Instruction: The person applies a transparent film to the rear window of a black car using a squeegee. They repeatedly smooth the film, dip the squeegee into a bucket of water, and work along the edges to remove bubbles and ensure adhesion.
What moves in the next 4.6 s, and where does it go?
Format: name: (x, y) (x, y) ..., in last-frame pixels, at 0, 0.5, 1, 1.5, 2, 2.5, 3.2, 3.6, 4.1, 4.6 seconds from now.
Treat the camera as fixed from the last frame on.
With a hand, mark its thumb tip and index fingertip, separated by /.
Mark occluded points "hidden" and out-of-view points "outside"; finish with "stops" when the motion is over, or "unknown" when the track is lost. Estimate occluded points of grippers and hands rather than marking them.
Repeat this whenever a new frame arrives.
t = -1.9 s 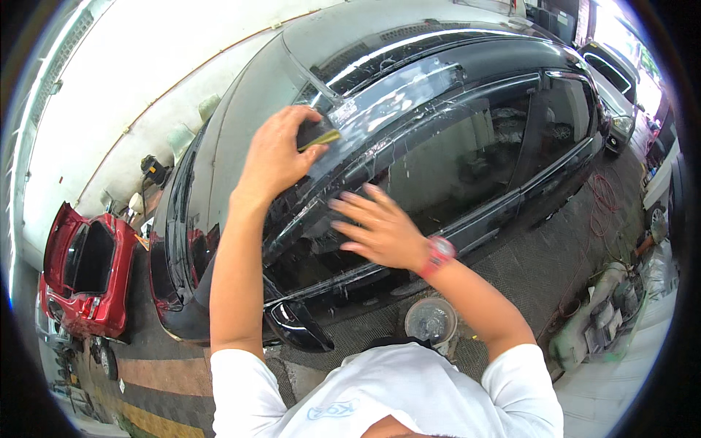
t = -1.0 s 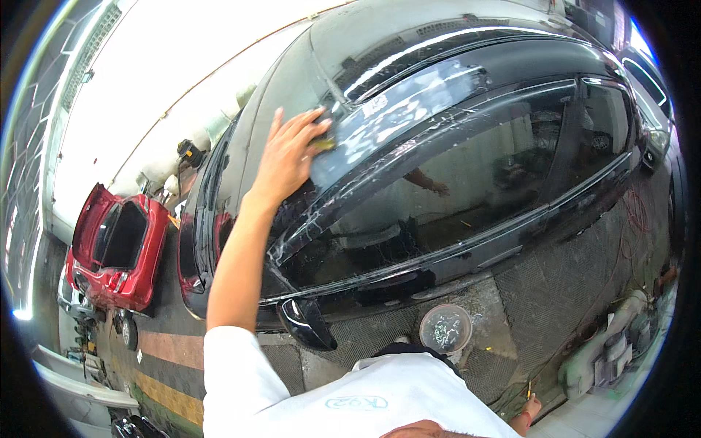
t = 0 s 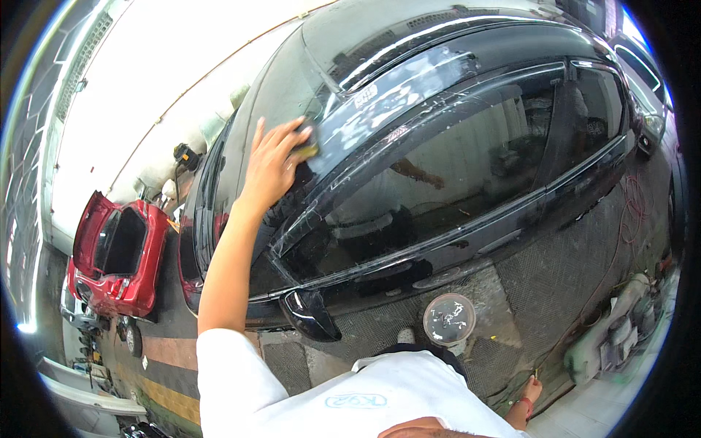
black and yellow sanding block: (306, 143) (310, 147) (335, 117) (330, 140) (302, 168) (319, 154) (440, 259) (452, 245) (368, 110) (352, 114)
left hand: (298, 151)/(309, 129) (309, 153)/(319, 130) (321, 137)/(330, 113) (317, 161)/(329, 135) (299, 179)/(309, 155) (325, 161)/(331, 136) (440, 270)/(438, 245) (414, 250)/(415, 219) (318, 187)/(293, 148) (318, 191)/(295, 153)
right hand: (533, 374)/(533, 381) (527, 373)/(529, 377) (521, 372)/(523, 377) (517, 376)/(518, 380) (519, 361)/(521, 364) (517, 324)/(521, 321) (436, 268)/(449, 243) (440, 255)/(450, 236) (362, 127)/(364, 104) (346, 137)/(343, 115)

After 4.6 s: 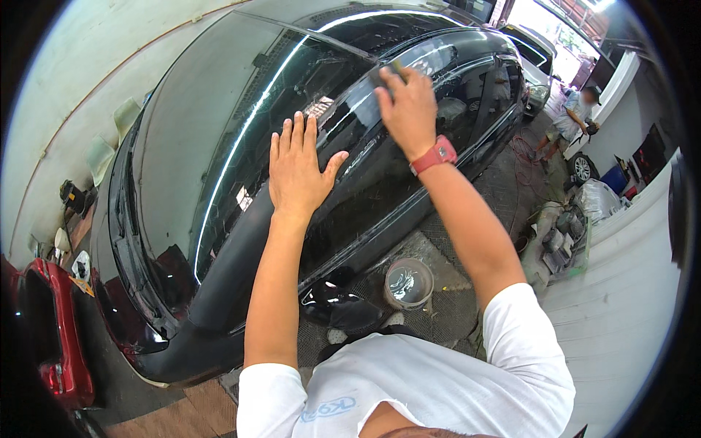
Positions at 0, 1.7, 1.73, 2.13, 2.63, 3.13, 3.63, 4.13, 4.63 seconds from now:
black and yellow sanding block: (390, 76) (381, 121) (373, 131) (373, 136) (397, 72) (371, 71) (350, 85) (429, 53) (429, 47)
right hand: (378, 96)/(380, 76) (372, 128)/(387, 112) (365, 141)/(380, 124) (371, 138)/(383, 119) (386, 89)/(392, 72) (369, 93)/(369, 72) (358, 100)/(356, 79) (419, 67)/(422, 52) (415, 56)/(422, 44)

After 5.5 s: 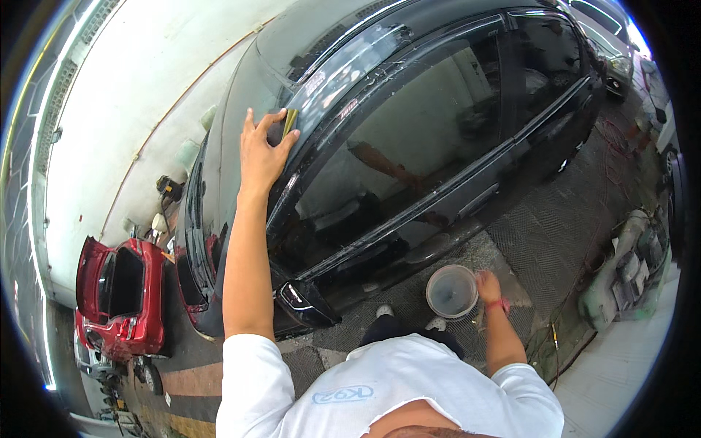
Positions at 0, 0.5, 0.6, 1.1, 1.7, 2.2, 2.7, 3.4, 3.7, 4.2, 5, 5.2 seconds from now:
black and yellow sanding block: (282, 126) (325, 100) (299, 133) (295, 134) (355, 63) (345, 57) (343, 63) (341, 78) (344, 55) (355, 45) (356, 41) (328, 69)
left hand: (292, 136)/(281, 115) (328, 113)/(333, 92) (309, 138)/(312, 117) (304, 143)/(310, 121) (354, 81)/(360, 60) (342, 76)/(350, 55) (337, 86)/(349, 65) (332, 98)/(348, 77) (343, 71)/(351, 50) (349, 63)/(354, 43) (354, 52)/(357, 34) (332, 75)/(338, 55)
right hand: (477, 278)/(480, 276) (489, 354)/(491, 353) (488, 341)/(490, 341) (485, 335)/(488, 335) (479, 331)/(483, 330) (483, 333)/(488, 331) (484, 331)/(488, 329) (478, 335)/(482, 334) (482, 332)/(485, 331) (482, 333)/(486, 332) (483, 329)/(487, 327) (483, 322)/(487, 319)

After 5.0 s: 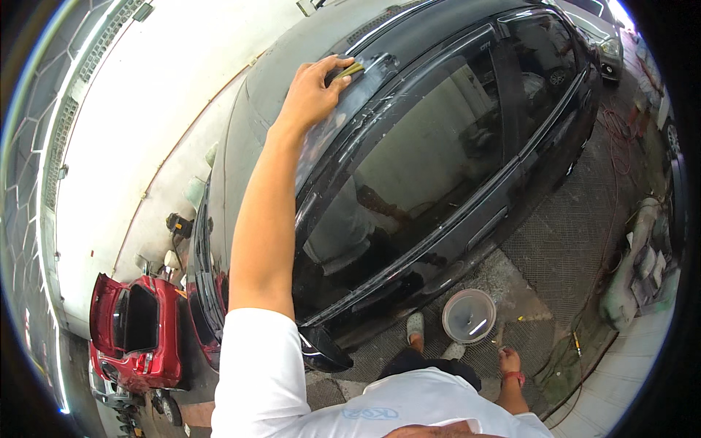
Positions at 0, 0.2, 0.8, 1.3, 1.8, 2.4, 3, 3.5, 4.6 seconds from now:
black and yellow sanding block: (343, 72) (315, 108) (343, 71) (339, 105) (343, 100) (359, 84) (327, 91) (331, 75) (325, 94)
left hand: (342, 85)/(344, 64) (320, 114)/(325, 91) (343, 89)/(346, 68) (342, 116)/(351, 94) (344, 111)/(355, 88) (354, 105)/(363, 83) (333, 98)/(336, 73) (330, 94)/(336, 69) (328, 99)/(328, 78)
right hand: (499, 352)/(503, 349) (499, 345)/(503, 342) (498, 356)/(502, 353) (498, 356)/(502, 353) (496, 355)/(500, 353) (496, 359)/(499, 357) (498, 357)/(501, 355) (498, 355)/(501, 354) (479, 278)/(482, 267)

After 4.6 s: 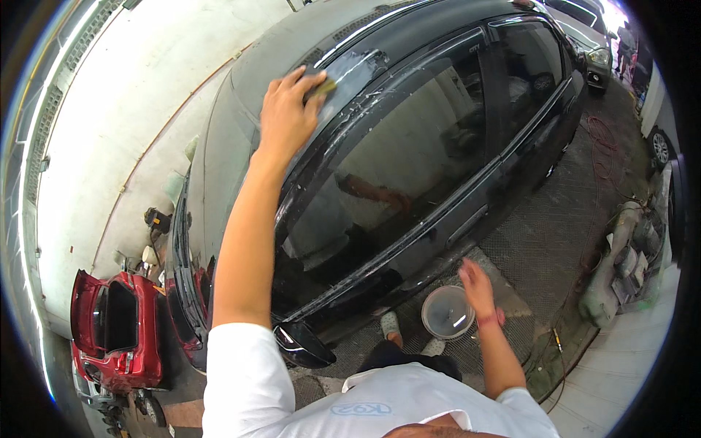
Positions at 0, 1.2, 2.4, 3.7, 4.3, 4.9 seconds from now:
black and yellow sanding block: (319, 84) (365, 50) (342, 89) (336, 71) (328, 97) (344, 74)
left hand: (321, 90)/(323, 69) (320, 141)/(293, 100) unknown
right hand: (462, 274)/(464, 263) (357, 65)/(361, 50) (350, 99)/(351, 81) (336, 95)/(334, 78) (346, 110)/(346, 90) (463, 327)/(464, 323)

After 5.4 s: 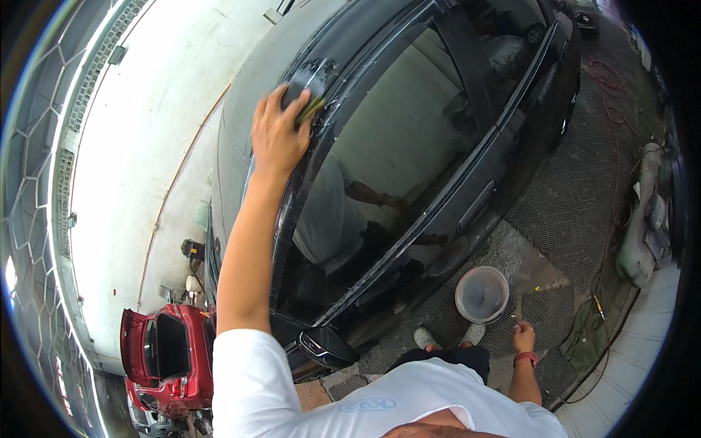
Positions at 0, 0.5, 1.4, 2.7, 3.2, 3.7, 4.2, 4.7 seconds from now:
black and yellow sanding block: (303, 103) (286, 135) (279, 129) (286, 105) (288, 86) (297, 115) (268, 175) (269, 195)
left hand: (307, 117)/(306, 94) (294, 140)/(294, 117) (288, 132)/(285, 108) (292, 113)/(286, 92) (291, 99)/(287, 80) (303, 120)/(300, 100) (276, 180)/(270, 161) (276, 198)/(270, 178)

